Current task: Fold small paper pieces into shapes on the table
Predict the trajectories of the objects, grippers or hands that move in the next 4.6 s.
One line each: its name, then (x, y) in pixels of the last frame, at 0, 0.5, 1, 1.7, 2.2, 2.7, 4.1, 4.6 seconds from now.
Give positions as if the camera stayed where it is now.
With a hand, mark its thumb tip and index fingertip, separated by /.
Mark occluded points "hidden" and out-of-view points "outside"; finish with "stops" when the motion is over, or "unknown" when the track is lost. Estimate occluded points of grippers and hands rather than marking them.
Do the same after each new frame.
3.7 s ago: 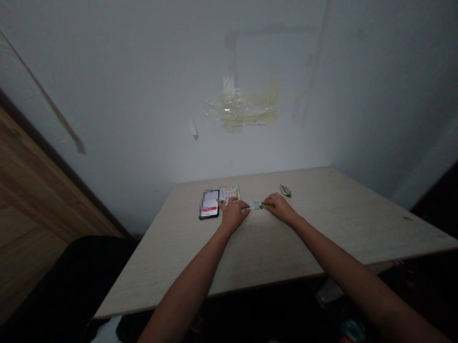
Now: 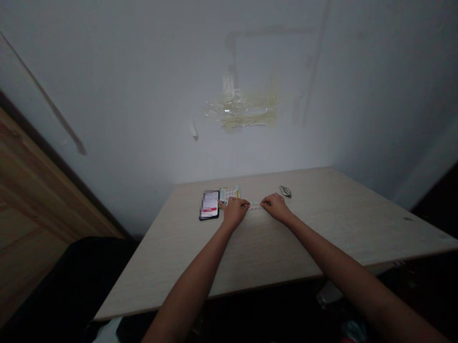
left hand: (248, 205)/(250, 205) (248, 205)/(248, 206) (248, 207)/(253, 204) (254, 211)/(257, 207) stops

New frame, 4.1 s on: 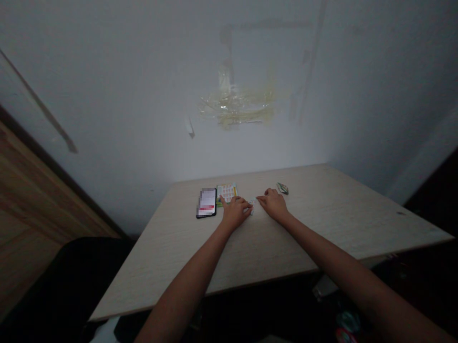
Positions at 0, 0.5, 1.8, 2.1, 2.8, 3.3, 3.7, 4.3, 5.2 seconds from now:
right hand: (259, 200)/(257, 198) (257, 203)/(257, 202) (254, 212)/(257, 203) (255, 215)/(256, 202) (259, 206)/(256, 206) (258, 200)/(256, 199) (258, 200)/(256, 197) (256, 202)/(258, 202) (254, 214)/(256, 201)

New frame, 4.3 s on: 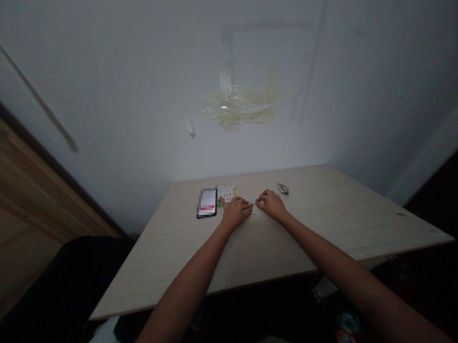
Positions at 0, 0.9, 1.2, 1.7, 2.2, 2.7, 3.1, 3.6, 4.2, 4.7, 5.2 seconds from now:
right hand: (256, 202)/(258, 202) (255, 214)/(256, 201) (255, 214)/(256, 201) (259, 207)/(256, 206) (258, 201)/(257, 200) (259, 199)/(257, 197) (259, 203)/(257, 198) (259, 205)/(256, 200) (257, 204)/(256, 202) (259, 201)/(258, 202) (256, 203)/(255, 204)

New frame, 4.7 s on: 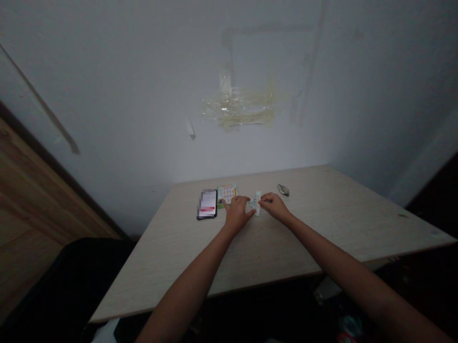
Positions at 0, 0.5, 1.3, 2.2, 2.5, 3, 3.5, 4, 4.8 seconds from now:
left hand: (254, 210)/(251, 201) (255, 209)/(256, 206) (256, 208)/(254, 206) (252, 206)/(252, 203) (250, 205)/(251, 202) (249, 209)/(251, 203) (247, 210)/(250, 207) stops

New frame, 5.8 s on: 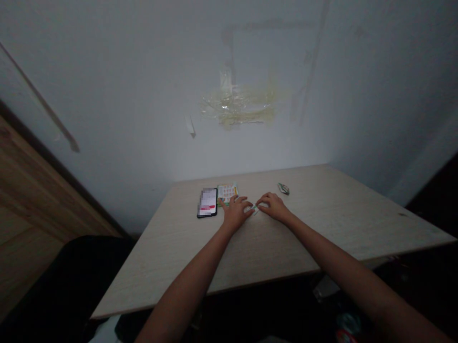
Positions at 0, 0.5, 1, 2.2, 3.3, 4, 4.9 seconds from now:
left hand: (253, 210)/(253, 206) (253, 211)/(254, 205) (254, 211)/(255, 203) (251, 210)/(253, 207) (253, 218)/(253, 217) (251, 211)/(253, 207) (255, 215)/(256, 210)

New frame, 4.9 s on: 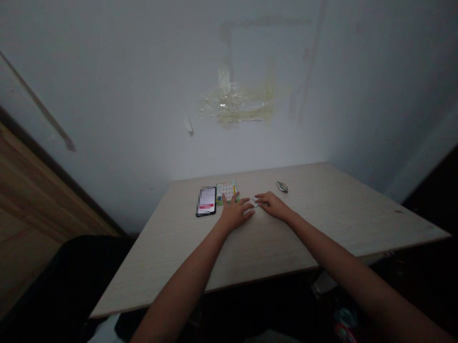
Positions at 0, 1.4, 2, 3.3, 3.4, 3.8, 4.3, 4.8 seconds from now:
left hand: (254, 213)/(255, 208) (251, 210)/(252, 207) (255, 216)/(256, 211) (255, 216)/(258, 210) (255, 216)/(258, 210) (256, 215)/(257, 210) (254, 212)/(255, 207) (250, 203)/(251, 205)

